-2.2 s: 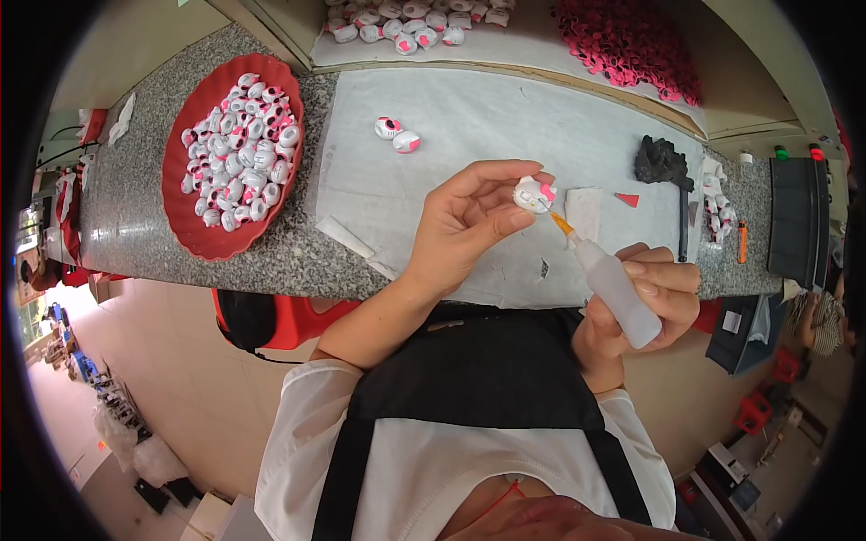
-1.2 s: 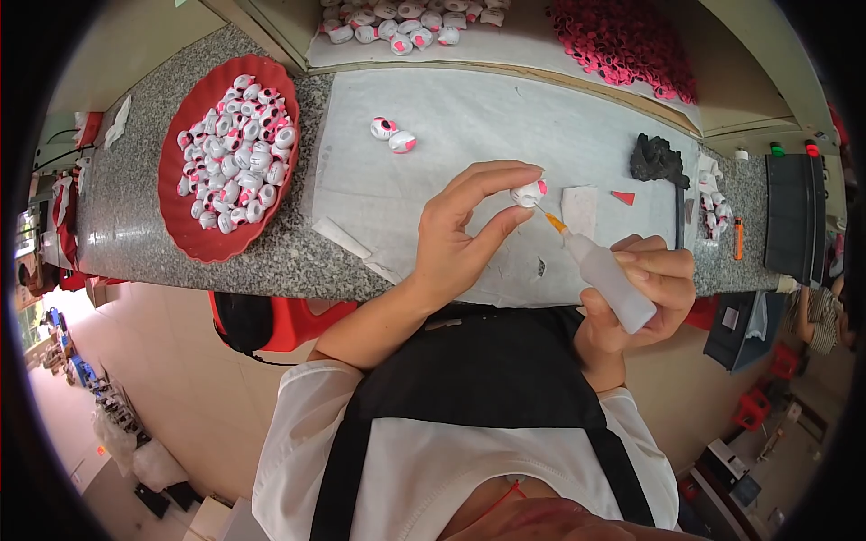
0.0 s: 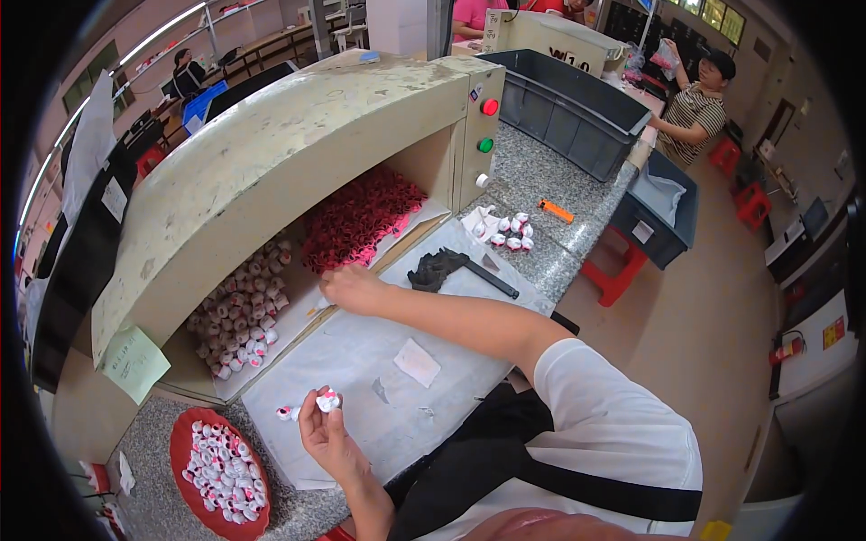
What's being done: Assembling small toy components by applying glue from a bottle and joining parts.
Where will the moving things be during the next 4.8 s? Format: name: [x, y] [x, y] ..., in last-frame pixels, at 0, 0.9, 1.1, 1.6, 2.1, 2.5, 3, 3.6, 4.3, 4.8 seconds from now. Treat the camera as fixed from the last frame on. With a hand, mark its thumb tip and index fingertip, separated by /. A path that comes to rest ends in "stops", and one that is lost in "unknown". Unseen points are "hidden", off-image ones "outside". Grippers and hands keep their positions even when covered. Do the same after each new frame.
glue bottle with orange nozzle: [359, 296] [391, 337] [411, 343] [420, 352] [394, 371] [393, 369] [411, 365] [688, 325] [392, 389] [395, 381]
white and pink toy head: [327, 400] [338, 385] [343, 386] [338, 390] [356, 395] [362, 397] [366, 394] [342, 405] [364, 399] [368, 400]
small pink and black toy part: hidden [369, 348] [386, 355] [390, 375] [370, 402] [368, 399] [375, 397] stops
left hand: [335, 410]/[312, 391] [348, 397]/[327, 377] [353, 399]/[332, 378] [350, 404]/[326, 383] [365, 404]/[347, 389] [372, 407]/[351, 390] [366, 408]/[354, 388] [342, 419]/[329, 400] [363, 414]/[349, 395] [366, 414]/[356, 398]
right hand: [338, 291]/[338, 288] [377, 351]/[365, 344] [389, 358]/[384, 349] [399, 372]/[399, 364] [379, 396]/[381, 386] [376, 393]/[380, 384] [391, 390]/[369, 352] [698, 320]/[713, 284] [382, 412]/[356, 385] [378, 409]/[364, 389]

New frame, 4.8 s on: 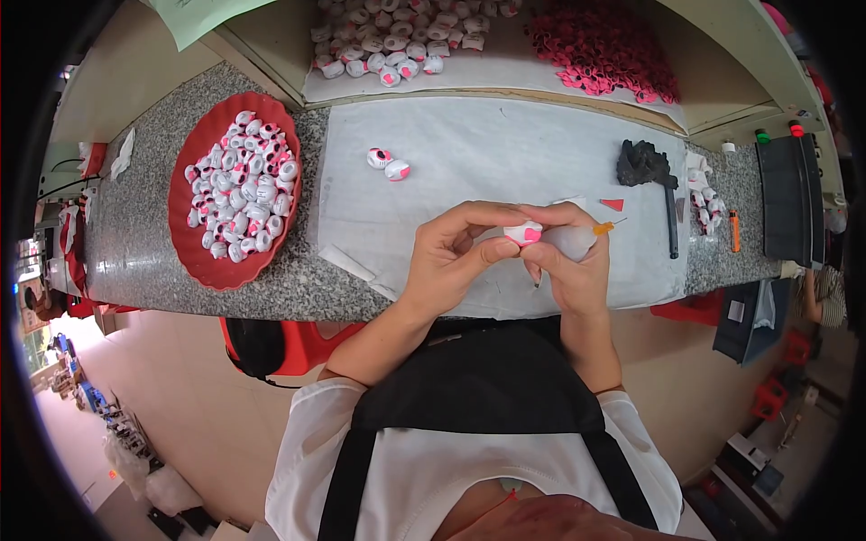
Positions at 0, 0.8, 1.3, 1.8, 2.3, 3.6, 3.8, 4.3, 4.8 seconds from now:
glue bottle with orange nozzle: [572, 241] [572, 238] [581, 225] [590, 237] [618, 217] [578, 244] [574, 250] [560, 263] [591, 240]
white and pink toy head: [524, 233] [518, 226] [562, 203] [565, 230] [526, 211] [504, 214] [495, 216] [498, 220] [515, 222]
small pink and black toy part: [529, 242] [525, 235] [546, 210] [552, 235] [519, 217] [514, 220] [509, 222] [519, 225] [530, 228]
folded white tissue: [574, 202] [574, 202] [574, 202] [574, 202] [574, 202] [528, 193] [525, 198] [522, 209] [572, 208]
left hand: [511, 248]/[515, 219] [508, 237]/[519, 206] [425, 208]/[448, 230] [537, 237]/[548, 196] [511, 223]/[517, 188] [515, 231]/[515, 190] [513, 230]/[513, 192] [512, 232]/[515, 196] [526, 236]/[523, 194]
right hand: [523, 250]/[525, 214] [526, 243]/[524, 203] [564, 210]/[549, 183] [558, 240]/[549, 206] [592, 209]/[595, 177] [542, 219]/[548, 210] [535, 224]/[540, 215] [535, 225]/[538, 219] [558, 233]/[563, 196]

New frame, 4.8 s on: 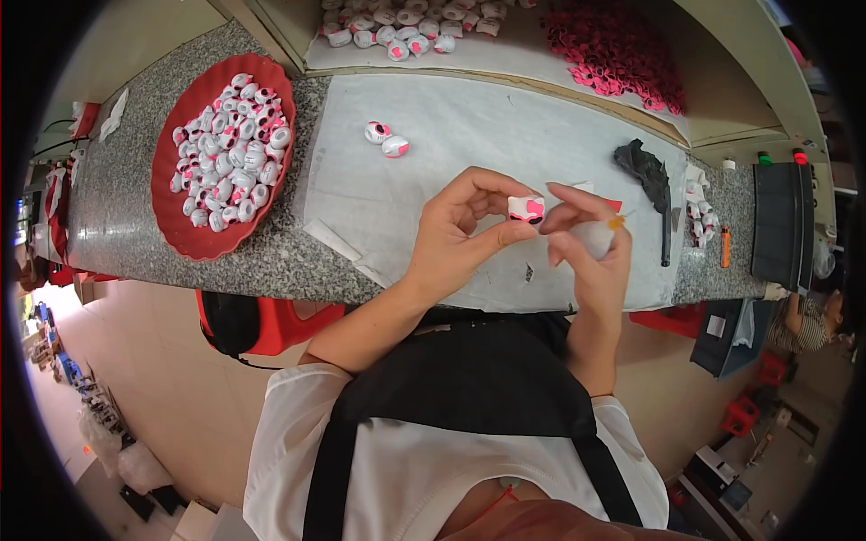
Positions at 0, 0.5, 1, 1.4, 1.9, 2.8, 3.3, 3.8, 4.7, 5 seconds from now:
glue bottle with orange nozzle: [593, 238] [585, 237] [584, 238] [594, 221] [613, 230] [625, 280] [606, 291] [605, 293] [604, 295] [597, 292]
white and pink toy head: [526, 208] [538, 215] [529, 222] hidden hidden [421, 120] stops
white and pink toy head: [444, 45] [444, 45] [444, 45] [444, 45] [489, 69] [522, 194] [523, 195] [524, 197] [526, 201] [527, 206]
left hand: [528, 226]/[529, 183] [523, 228]/[535, 193] [524, 232]/[534, 199] [435, 123]/[442, 104] [482, 83]/[494, 70] [514, 211]/[518, 176] [518, 219]/[516, 167] unknown
right hand: [559, 228]/[568, 191] [541, 232]/[548, 199] [542, 236]/[547, 190] [559, 220]/[565, 178] [611, 240]/[618, 195] [612, 301]/[656, 267] [565, 307]/[632, 284] [564, 304]/[628, 286] [569, 311]/[628, 287] [553, 302]/[623, 286]

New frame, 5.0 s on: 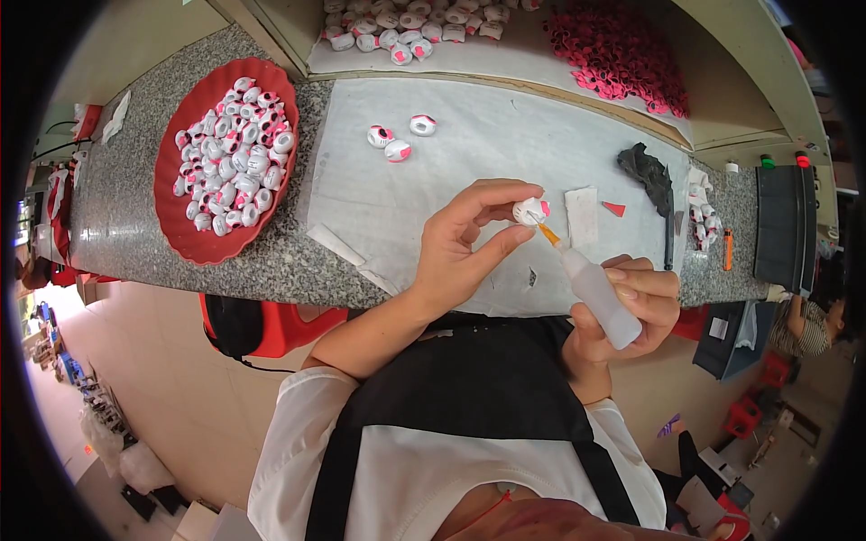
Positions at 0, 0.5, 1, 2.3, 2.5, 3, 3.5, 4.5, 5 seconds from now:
glue bottle with orange nozzle: [599, 298] [609, 296] [625, 96] [627, 204] [619, 231] [596, 229] [580, 242] [595, 243] [595, 242]
white and pink toy head: [530, 211] [530, 205] [502, 182] [509, 188] [516, 195] [526, 210] [534, 220] [544, 229] [545, 228]
small pink and black toy part: hidden hidden hidden [586, 192] [564, 226] [532, 221] [538, 232] [549, 239] [549, 238]
left hand: [524, 234]/[528, 188] [525, 228]/[530, 186] [502, 206]/[491, 162] [509, 212]/[500, 168] [514, 217]/[511, 175] [519, 226]/[525, 194] [522, 236]/[530, 198] [529, 248]/[543, 214] [531, 245]/[544, 212]
right hand: [556, 307]/[625, 291] [570, 301]/[634, 287] [605, 98]/[612, 83] [587, 196]/[598, 184] [574, 228]/[585, 219] [549, 225]/[560, 219] [533, 245]/[551, 200] [546, 248]/[555, 211] [548, 248]/[555, 212]

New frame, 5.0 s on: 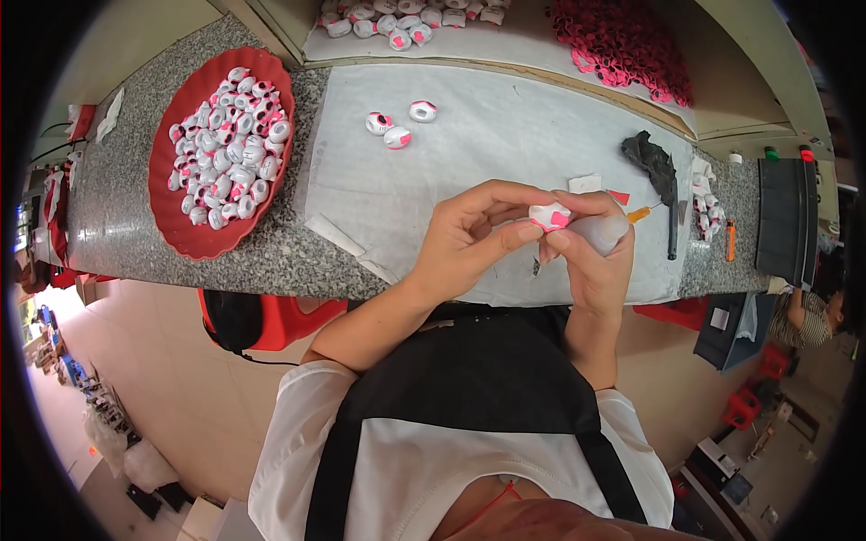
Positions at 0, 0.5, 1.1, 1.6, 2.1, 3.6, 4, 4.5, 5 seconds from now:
glue bottle with orange nozzle: [601, 231] [596, 236] [590, 220] [595, 225] [610, 216] [606, 288] stops
white and pink toy head: [549, 216] [539, 207] [537, 211] [540, 210] [424, 150] stops
white and pink toy head: [421, 34] [421, 34] [421, 34] [421, 34] [417, 27] [512, 180] [516, 185] [515, 187] [521, 192]
left hand: [536, 235]/[548, 201] [524, 216]/[538, 189] [526, 227]/[531, 194] [536, 230]/[540, 196] [425, 69]/[431, 47] [510, 204]/[506, 151] [513, 208]/[511, 158] [512, 211]/[510, 160] [521, 220]/[519, 170]
right hand: [552, 238]/[559, 200] [546, 230]/[550, 193] [545, 231]/[546, 191] [546, 225]/[553, 183] [576, 207]/[578, 174] [568, 308]/[633, 277] [560, 306]/[625, 276] [571, 303]/[633, 281] [562, 304]/[627, 282]

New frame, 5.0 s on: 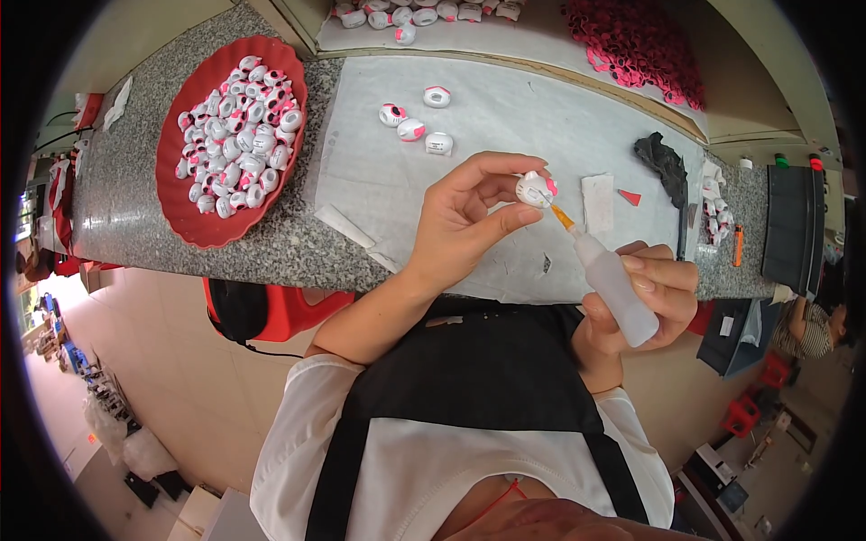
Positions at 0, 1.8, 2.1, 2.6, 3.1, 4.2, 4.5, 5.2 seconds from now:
glue bottle with orange nozzle: [616, 288] [636, 188] [611, 211] [602, 207] [595, 217] [596, 224] [594, 223] [599, 216]
white and pink toy head: [536, 188] [513, 163] [536, 180] [544, 192] [555, 207] [556, 212] [554, 210] [549, 197]
small pink and black toy part: hidden [576, 164] [543, 206] [540, 201] [551, 218] [555, 222] [553, 220] [542, 208]
left hand: [535, 216]/[534, 166] [516, 190]/[505, 139] [526, 198]/[530, 157] [533, 212]/[538, 172] [535, 223]/[546, 188] [537, 228]/[550, 195] [536, 226]/[547, 193] [528, 211]/[534, 181]
right hand: [575, 302]/[640, 281] [602, 167]/[605, 162] [567, 209]/[573, 200] [559, 204]/[567, 193] [547, 224]/[550, 185] [552, 230]/[555, 189] [552, 226]/[554, 190] [556, 219]/[554, 184]

